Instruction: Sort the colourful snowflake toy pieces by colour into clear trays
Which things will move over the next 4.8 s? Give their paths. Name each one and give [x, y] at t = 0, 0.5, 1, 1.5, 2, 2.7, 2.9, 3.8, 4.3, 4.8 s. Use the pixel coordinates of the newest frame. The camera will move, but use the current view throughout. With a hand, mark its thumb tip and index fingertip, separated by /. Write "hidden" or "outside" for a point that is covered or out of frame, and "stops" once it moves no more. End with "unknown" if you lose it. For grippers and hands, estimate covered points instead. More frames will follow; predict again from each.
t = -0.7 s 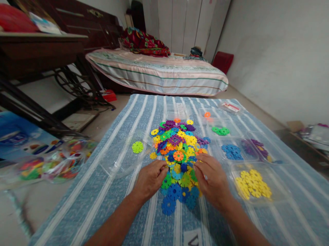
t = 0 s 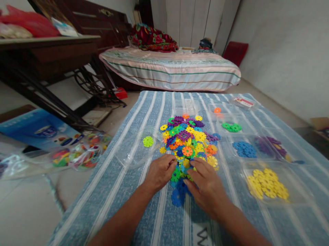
green snowflake piece: [176, 175] [176, 174] [232, 127] [232, 121] stops
right hand: [187, 179]/[186, 175] [178, 176]/[176, 173] [228, 129]/[229, 128] [186, 169]/[184, 164] [189, 165]/[186, 167] [197, 179]/[197, 172] [182, 181]/[184, 172] [187, 176]/[183, 178] [194, 175]/[191, 181] [198, 170]/[196, 177]

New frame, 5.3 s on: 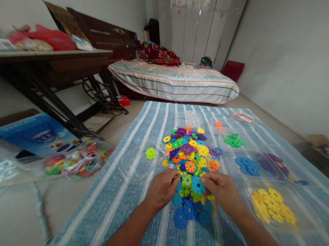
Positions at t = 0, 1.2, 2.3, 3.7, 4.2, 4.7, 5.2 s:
turquoise snowflake piece: [198, 185] [189, 121] stops
bunch of yellow snowflake pieces: hidden hidden [193, 171] [204, 180] [210, 181] [266, 200] [271, 199]
right hand: [201, 178]/[203, 188] [203, 166]/[204, 159] [197, 186]/[192, 178] [207, 181]/[203, 175] [211, 183]/[208, 183] [257, 198]/[256, 191] [202, 190]/[200, 192]

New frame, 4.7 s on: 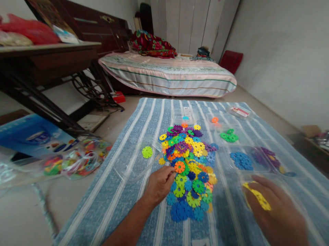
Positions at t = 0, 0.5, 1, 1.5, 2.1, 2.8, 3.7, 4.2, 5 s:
orange snowflake piece: [179, 167] [179, 167] [179, 167] [179, 167] [178, 164] [211, 117] [222, 127] stops
right hand: [247, 193]/[247, 186] [197, 187]/[195, 188] [231, 147]/[231, 143] [192, 173]/[190, 171] [183, 171]/[179, 170] [214, 115]/[215, 118] [187, 130]/[188, 132] [181, 129]/[184, 130] [184, 136]/[186, 141]

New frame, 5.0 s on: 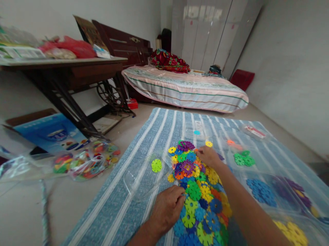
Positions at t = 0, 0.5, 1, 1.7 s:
purple snowflake piece: hidden [189, 169] [191, 168] [284, 197]
right hand: [196, 152]/[198, 157] [196, 171]/[194, 168] [193, 175]/[191, 174] [283, 196]/[279, 195]

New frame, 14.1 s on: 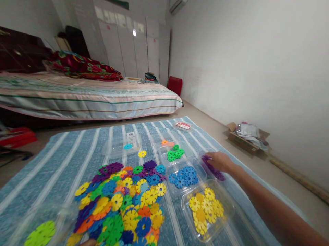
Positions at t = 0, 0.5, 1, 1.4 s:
right hand: [209, 161]/[204, 158] [213, 157]/[208, 156] [194, 183]/[191, 186] outside

